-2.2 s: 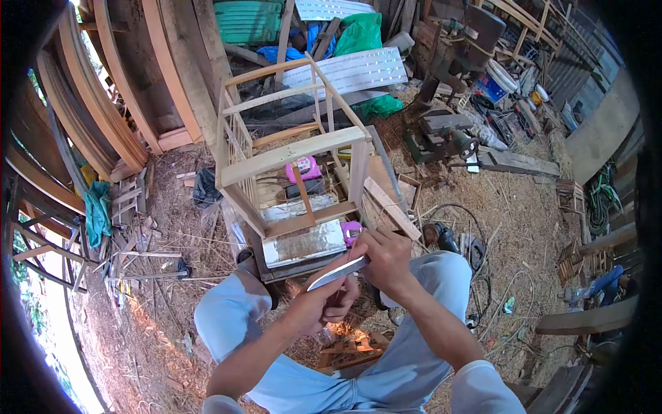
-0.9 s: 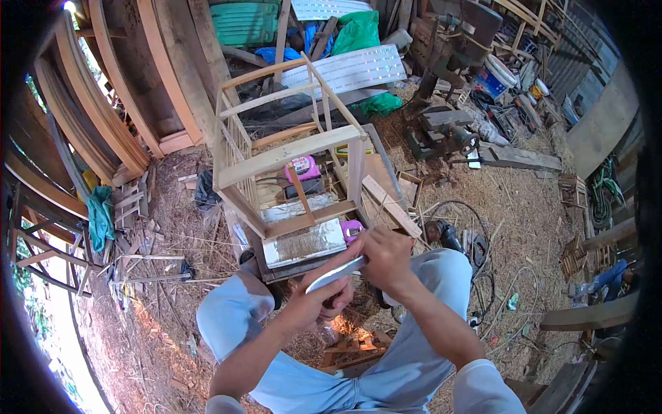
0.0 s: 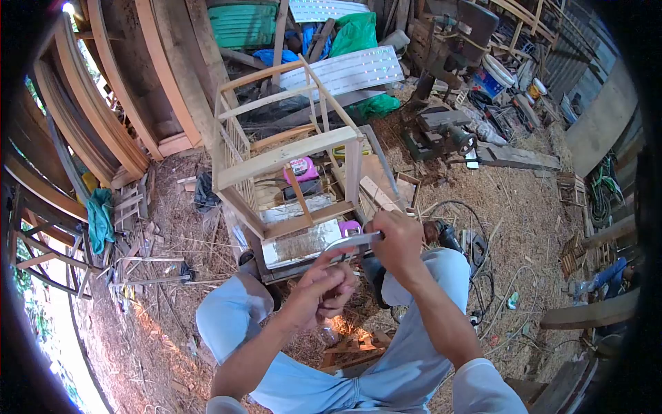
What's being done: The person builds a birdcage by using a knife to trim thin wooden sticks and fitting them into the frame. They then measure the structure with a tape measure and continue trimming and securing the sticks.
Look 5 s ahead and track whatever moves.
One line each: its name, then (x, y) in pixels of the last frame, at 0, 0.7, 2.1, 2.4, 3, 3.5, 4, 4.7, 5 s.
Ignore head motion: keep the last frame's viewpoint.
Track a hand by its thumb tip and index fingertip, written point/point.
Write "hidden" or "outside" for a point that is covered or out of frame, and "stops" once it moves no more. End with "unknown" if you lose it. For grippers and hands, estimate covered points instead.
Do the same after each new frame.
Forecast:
knife with black handle: (371, 237) (371, 237) (355, 256) (388, 216) (361, 249) (400, 197) (350, 245) (361, 244) (410, 207)
thin wooden stick: (341, 259) (335, 265) (344, 259) (346, 265) (341, 261) (352, 255) (328, 253) (343, 260) (333, 263)
left hand: (343, 270)/(352, 242) (342, 266)/(348, 237) (343, 270)/(347, 241) (347, 277)/(356, 248) (341, 268)/(349, 241) (340, 269)/(356, 255) (319, 257)/(318, 251) (332, 269)/(337, 266) (317, 264)/(318, 267)
right hand: (375, 229)/(375, 226) (381, 222)/(382, 225) (360, 240)/(365, 237) (387, 213)/(389, 212) (369, 231)/(370, 232) (398, 197)/(407, 197) (354, 240)/(338, 231) (360, 244)/(348, 253) (416, 197)/(404, 210)

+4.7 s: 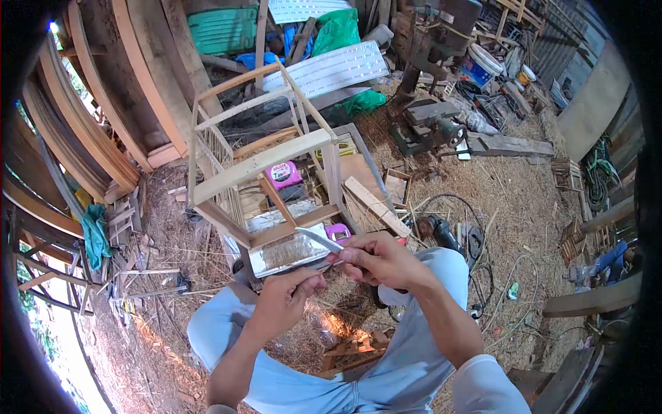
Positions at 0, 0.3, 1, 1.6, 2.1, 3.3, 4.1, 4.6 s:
knife with black handle: (342, 252) (394, 208) (377, 216) (343, 248) (388, 210) (428, 190) (353, 227) (341, 245)
thin wooden stick: (326, 268) (317, 271) (313, 248) (323, 263) (308, 257) (270, 246) (308, 247) (317, 255)
left hand: (315, 277)/(320, 275) (300, 273)/(302, 276) (303, 260)/(303, 258) (307, 282)/(313, 273) (291, 270)/(293, 261) (258, 259)/(259, 252) (276, 267)/(294, 252) (290, 268)/(305, 253)
right hand: (341, 252)/(331, 261) (400, 198)/(388, 212) (374, 204)/(354, 203) (345, 246)/(341, 261) (393, 210)/(372, 209) (427, 186)/(408, 191) (350, 225)/(331, 230) (337, 239)/(322, 243)

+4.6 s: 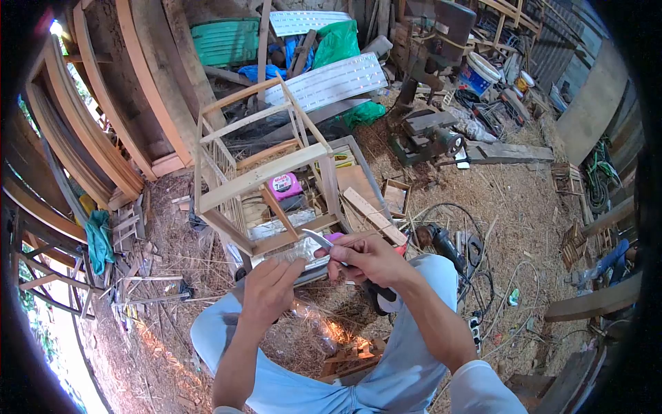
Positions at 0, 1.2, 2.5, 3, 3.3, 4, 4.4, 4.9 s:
knife with black handle: (337, 252) (336, 257) (348, 247) (360, 245) (360, 247) (389, 216) (392, 223) (375, 239)
thin wooden stick: (314, 261) (320, 265) (311, 260) (313, 262) (312, 266) (291, 268) (281, 263) (343, 267)
left hand: (290, 274)/(303, 259) (306, 275)/(310, 266) (291, 276)/(297, 263) (286, 281)/(295, 269) (285, 282)/(294, 272) (271, 281)/(282, 270) (265, 269)/(267, 264) (332, 273)/(332, 261)
right hand: (333, 246)/(320, 250) (332, 250)/(319, 257) (339, 240)/(325, 248) (350, 239)/(346, 252) (351, 238)/(352, 253) (390, 205)/(377, 208) (381, 205)/(372, 206) (362, 208)/(354, 213)

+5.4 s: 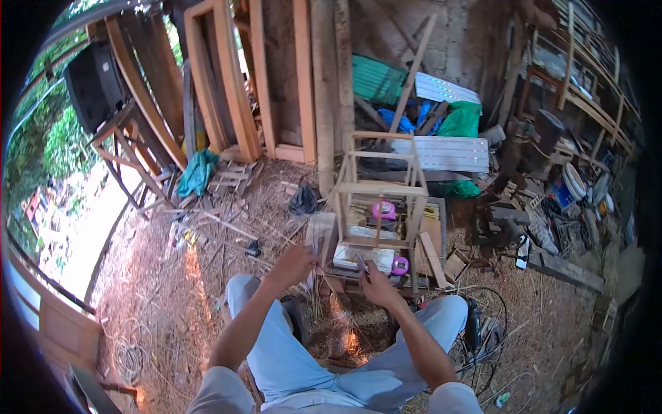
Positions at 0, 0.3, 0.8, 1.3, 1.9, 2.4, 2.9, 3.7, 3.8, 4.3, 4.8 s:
knife with black handle: (365, 273) (313, 288) (322, 281) (322, 279) (309, 268) (355, 263) (397, 237) (387, 266) (390, 262) (376, 274) (387, 287)
thin wooden stick: (321, 272) (283, 267) (291, 273) hidden hidden hidden hidden hidden hidden hidden hidden
thin wooden stick: hidden hidden hidden (303, 263) (302, 257) (320, 242) (362, 242) (375, 259) (375, 259) (373, 266) (378, 283)
left hand: (310, 264)/(317, 263) (276, 253)/(278, 251) (287, 268)/(285, 263) (303, 271)/(301, 272) (298, 250)/(302, 250) (300, 228)/(304, 227) (342, 249)/(346, 240) (365, 265)/(372, 266) (366, 264)/(373, 264) (366, 270)/(370, 272) (386, 284)/(386, 288)
right hand: (363, 267)/(363, 262) (307, 286)/(310, 285) (310, 275)/(312, 277) (311, 275)/(314, 274) (304, 269)/(308, 270) (346, 261)/(349, 258) (392, 241)/(394, 228) (395, 275)/(392, 260) (396, 274)/(396, 256) (378, 279)/(382, 272) (394, 282)/(398, 281)

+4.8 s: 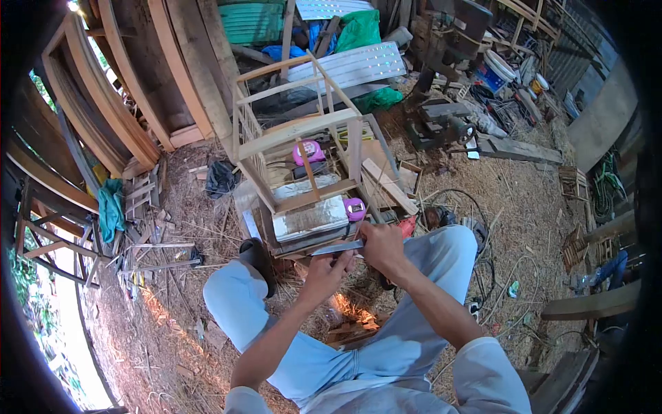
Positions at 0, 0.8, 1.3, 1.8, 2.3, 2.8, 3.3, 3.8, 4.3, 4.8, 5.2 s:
knife with black handle: (354, 245) (365, 225) (400, 185) (350, 227) (343, 240) (356, 218) (344, 233) (346, 236) (345, 230) (368, 204) (345, 234)
thin wooden stick: (342, 249) (346, 238) (352, 242) (334, 223) (335, 250) (333, 252) (323, 270) (322, 265) (323, 275) stops
left hand: (354, 247)/(355, 250) (347, 243)/(348, 241) (344, 255)/(344, 250) (327, 238)/(331, 235) (342, 249)/(349, 240) (342, 249)/(344, 231) (336, 240)/(342, 243) (340, 245)/(344, 230) (337, 238)/(344, 238) (342, 246)/(348, 228) (335, 244)/(339, 232)
right hand: (360, 236)/(364, 232) (376, 219)/(376, 218) (404, 191)/(404, 193) (355, 228)/(360, 221) (349, 235)/(348, 231) (364, 215)/(367, 214) (347, 232)/(351, 227) (354, 225)/(354, 224) (349, 231)/(352, 223) (369, 204)/(371, 204) (351, 228)/(350, 225)

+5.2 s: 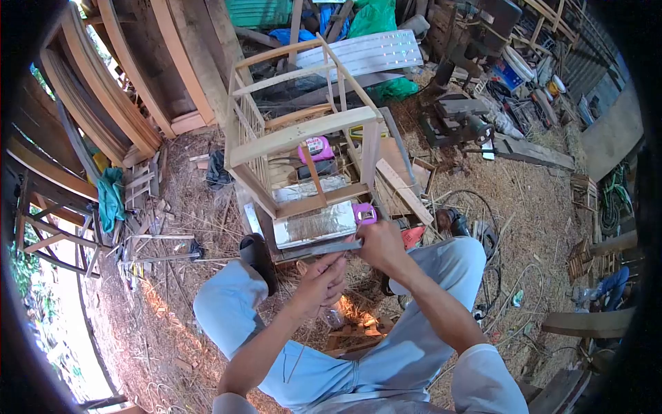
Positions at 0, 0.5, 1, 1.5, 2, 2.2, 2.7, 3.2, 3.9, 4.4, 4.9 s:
knife with black handle: (353, 245) (355, 237) (359, 234) (350, 242) (352, 241) (392, 197) (352, 241) (369, 233) (354, 244) (360, 231) (355, 241)
left hand: (342, 261)/(346, 244) (334, 247)/(341, 231) (341, 256)/(347, 236) (339, 257)/(347, 241) (343, 254)/(347, 237) (341, 266)/(350, 254) (342, 254)/(347, 235) (335, 257)/(344, 237) (342, 255)/(346, 239) (336, 253)/(345, 237) (332, 253)/(340, 237)
right hand: (360, 239)/(359, 234) (357, 238)/(356, 231) (366, 223)/(372, 221) (352, 241)/(351, 236) (361, 227)/(365, 229) (392, 203)/(395, 204) (353, 239)/(355, 235) (369, 231)/(371, 227) (354, 240)/(356, 236) (367, 225)/(369, 223) (353, 240)/(358, 234)

